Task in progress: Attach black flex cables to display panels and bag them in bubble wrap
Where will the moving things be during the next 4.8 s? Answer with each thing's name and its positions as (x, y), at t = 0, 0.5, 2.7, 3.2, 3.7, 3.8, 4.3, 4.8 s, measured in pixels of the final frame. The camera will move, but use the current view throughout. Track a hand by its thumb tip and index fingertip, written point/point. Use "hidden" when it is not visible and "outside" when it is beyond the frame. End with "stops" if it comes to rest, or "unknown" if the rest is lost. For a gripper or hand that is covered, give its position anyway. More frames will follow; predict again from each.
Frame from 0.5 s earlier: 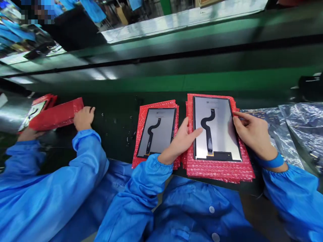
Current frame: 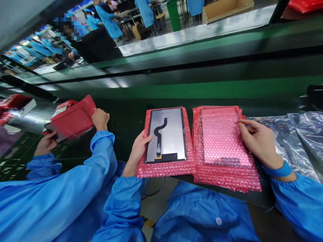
silver-backed display panel: (166, 135) (165, 136) hidden (161, 120) stops
black flex cable: (157, 133) (156, 134) hidden (156, 119) stops
red bubble wrap bag: (167, 169) (165, 166) hidden (159, 145) stops
left hand: (157, 134)/(156, 126) (153, 134)/(149, 127) unknown

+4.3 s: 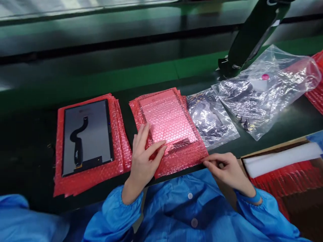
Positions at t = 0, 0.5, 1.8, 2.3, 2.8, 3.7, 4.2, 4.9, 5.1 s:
silver-backed display panel: (168, 123) (168, 123) (176, 157) (195, 138) (215, 118) (168, 128) (162, 129) stops
red bubble wrap bag: (170, 131) (167, 134) (171, 131) (170, 131) (153, 143) (164, 167) stops
left hand: (163, 148)/(166, 143) (164, 140)/(166, 140) (165, 112)/(158, 98) (168, 112)/(163, 95) (142, 119)/(136, 107) (148, 126)/(139, 112) (150, 128)/(136, 110) (148, 128)/(135, 110) (147, 128)/(135, 109)
right hand: (203, 160)/(202, 162) (183, 164)/(189, 191) (177, 161)/(183, 178) unknown

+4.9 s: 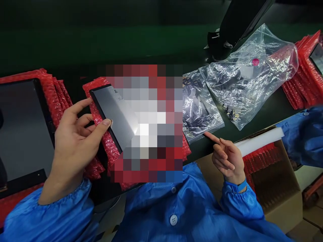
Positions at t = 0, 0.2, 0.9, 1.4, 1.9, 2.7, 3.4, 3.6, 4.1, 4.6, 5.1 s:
silver-backed display panel: (135, 122) (135, 122) (137, 123) (138, 122) (139, 122) (142, 121) (143, 120) (144, 121) (135, 120) (141, 118) (140, 118)
black flex cable: hidden hidden hidden hidden hidden (227, 142) (171, 105) (142, 104) (141, 120) stops
left hand: (117, 123)/(94, 98) (115, 123)/(94, 97) (117, 125)/(95, 99) (127, 127)/(101, 99) unknown
right hand: (218, 141)/(204, 135) (218, 138)/(205, 132) (211, 120)/(209, 114) (211, 119)/(210, 118) (198, 127)/(200, 124) (225, 141)/(228, 146) (162, 134)/(169, 128) (140, 146)/(153, 145) (144, 159)/(153, 157) (142, 160)/(154, 156) (146, 156)/(155, 158)

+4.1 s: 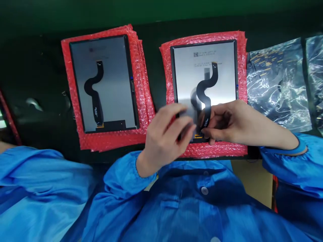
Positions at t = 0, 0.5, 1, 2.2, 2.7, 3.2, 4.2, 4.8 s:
silver-backed display panel: (206, 89) (205, 89) (204, 90) (205, 90) (204, 90) (203, 89) (201, 95) (173, 88)
red bubble wrap bag: (215, 149) (215, 149) (215, 149) (215, 149) (215, 149) (215, 149) (215, 149) (181, 150)
black flex cable: (201, 93) (199, 93) (197, 95) (198, 98) (195, 98) (191, 97) (185, 96) (158, 84)
left hand: (192, 123)/(195, 118) (199, 145)/(199, 137) (198, 144)/(199, 140) (199, 145)/(198, 139) (198, 144)/(199, 139) (193, 143)/(200, 138) (168, 107)/(165, 112) (146, 78)/(129, 35)
right hand: (201, 133)/(208, 135) (197, 134)/(211, 134) (198, 131)/(210, 136) (202, 134)/(210, 136) (202, 134)/(206, 139) (201, 133)/(204, 139) (216, 87)/(214, 77) (218, 88)/(213, 81)

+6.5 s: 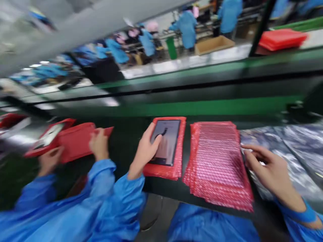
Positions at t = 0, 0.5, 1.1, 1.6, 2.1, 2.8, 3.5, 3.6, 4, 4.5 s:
silver-backed display panel: hidden hidden hidden hidden hidden hidden hidden (231, 211) outside (256, 234)
red bubble wrap bag: (220, 160) (220, 160) (220, 160) (220, 153) (221, 157) (224, 160) (224, 167) (227, 167) (239, 170) (229, 169)
right hand: (246, 158)/(243, 151) outside (285, 189)/(282, 189) (230, 215)/(220, 208) (224, 188)/(227, 195) (224, 192)/(233, 214) (226, 197)/(237, 223) (229, 208)/(242, 232) outside outside

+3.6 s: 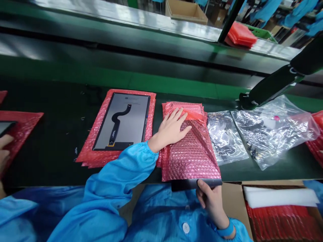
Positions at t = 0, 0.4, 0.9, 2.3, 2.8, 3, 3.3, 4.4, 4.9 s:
silver-backed display panel: (196, 182) (220, 193) (209, 191) hidden (210, 166) (211, 167) (209, 167) (180, 145) (182, 167)
red bubble wrap bag: (192, 147) (200, 148) (193, 148) (188, 137) (170, 143) (170, 144) (171, 131) (204, 144) (204, 144)
left hand: (190, 127)/(186, 114) (193, 128)/(190, 115) (196, 127)/(190, 115) (190, 114)/(189, 111) (185, 122)/(181, 123) (187, 122)/(182, 123) (180, 96)/(177, 102) (166, 143)/(161, 141) unknown
right hand: (195, 180)/(202, 194) (233, 199)/(232, 195) (222, 199)/(221, 194) unknown

